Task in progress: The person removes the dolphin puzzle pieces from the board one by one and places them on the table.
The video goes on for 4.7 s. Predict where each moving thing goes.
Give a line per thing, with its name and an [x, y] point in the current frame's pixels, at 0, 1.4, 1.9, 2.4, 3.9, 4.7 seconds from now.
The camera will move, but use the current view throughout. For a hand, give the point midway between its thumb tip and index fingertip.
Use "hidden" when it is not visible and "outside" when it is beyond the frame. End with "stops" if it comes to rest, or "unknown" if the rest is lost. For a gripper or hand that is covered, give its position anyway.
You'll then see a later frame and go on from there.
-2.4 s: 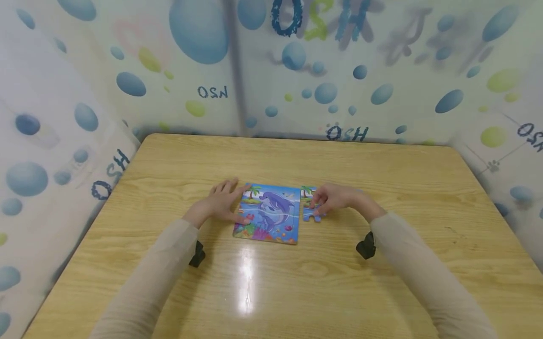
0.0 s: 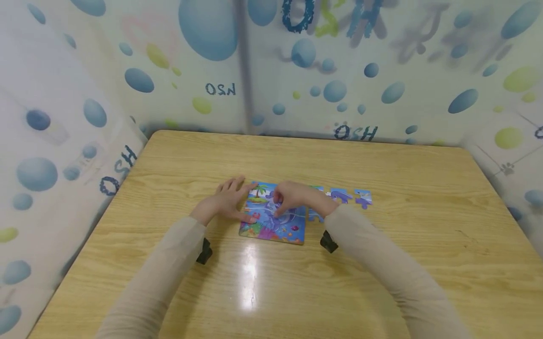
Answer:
blue puzzle piece with small dolphin and tabs: [271, 212] [273, 211] [272, 209] [274, 203] [321, 206] [344, 220]
right hand: [270, 210] [270, 204] [269, 204] [269, 203] [317, 200] [342, 211]

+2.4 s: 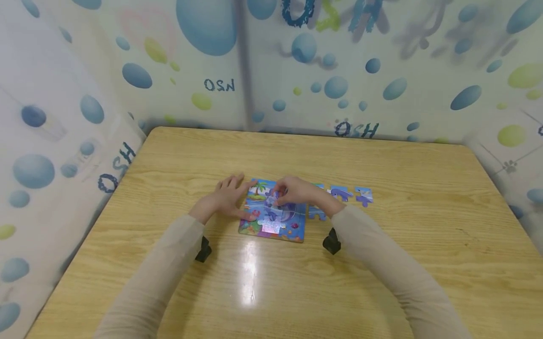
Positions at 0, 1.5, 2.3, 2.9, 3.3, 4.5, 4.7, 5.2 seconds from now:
blue puzzle piece with small dolphin and tabs: [273, 201] [321, 204] [344, 218] stops
right hand: [269, 200] [317, 198] [342, 209] [341, 210] [341, 208] [284, 203] [281, 209] [282, 209]

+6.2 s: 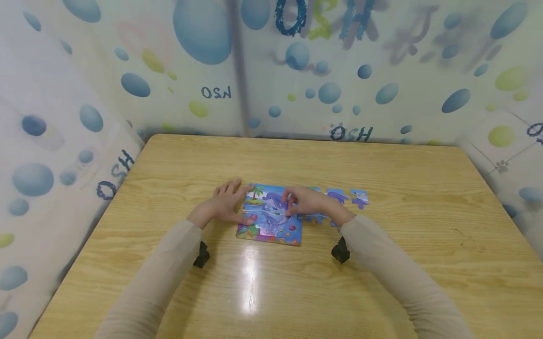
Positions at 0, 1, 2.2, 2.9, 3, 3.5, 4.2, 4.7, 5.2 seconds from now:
blue puzzle piece with dolphin tail and straight right edge: [286, 211] [290, 205] [352, 208] [363, 220] stops
right hand: [280, 209] [288, 207] [352, 208] [362, 216] [361, 215] [360, 212] [361, 212] [354, 204] [312, 203]

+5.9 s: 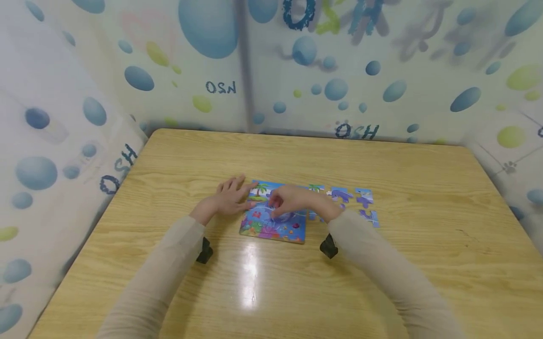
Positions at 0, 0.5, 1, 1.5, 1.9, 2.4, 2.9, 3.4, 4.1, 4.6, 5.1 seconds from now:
corner puzzle piece with red fish and green coral: [251, 226] [251, 226] [250, 226] [251, 224] [252, 222] [252, 220] [256, 217] [289, 213] [320, 234] stops
right hand: [265, 211] [251, 219] [250, 217] [250, 220] [251, 220] [250, 221] [250, 220] [287, 209] [318, 228] [322, 237] [321, 235]

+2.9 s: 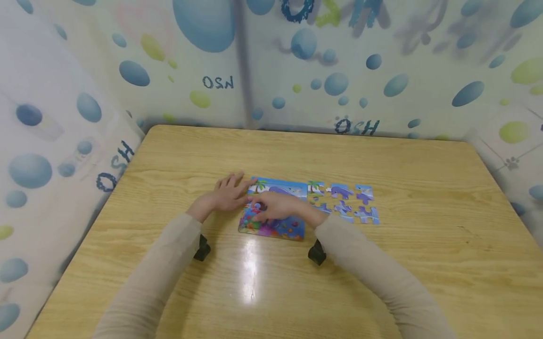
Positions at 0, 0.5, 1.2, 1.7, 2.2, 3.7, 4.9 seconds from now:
corner puzzle piece with red fish and green coral: [255, 215] [287, 211] [319, 232] stops
right hand: [249, 217] [286, 206] [318, 225] [321, 235] [321, 233] [265, 222] [264, 224]

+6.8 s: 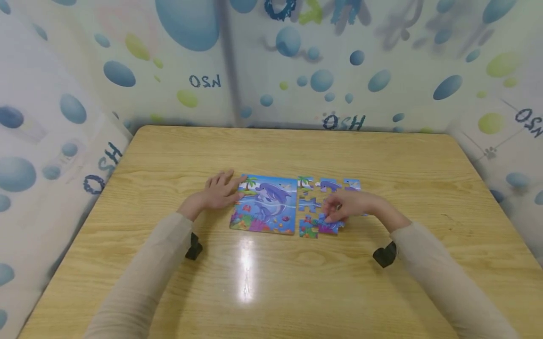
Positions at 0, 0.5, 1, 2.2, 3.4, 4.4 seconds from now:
right hand: [322, 220] [329, 224] [331, 222] [327, 212] [274, 217] [279, 213]

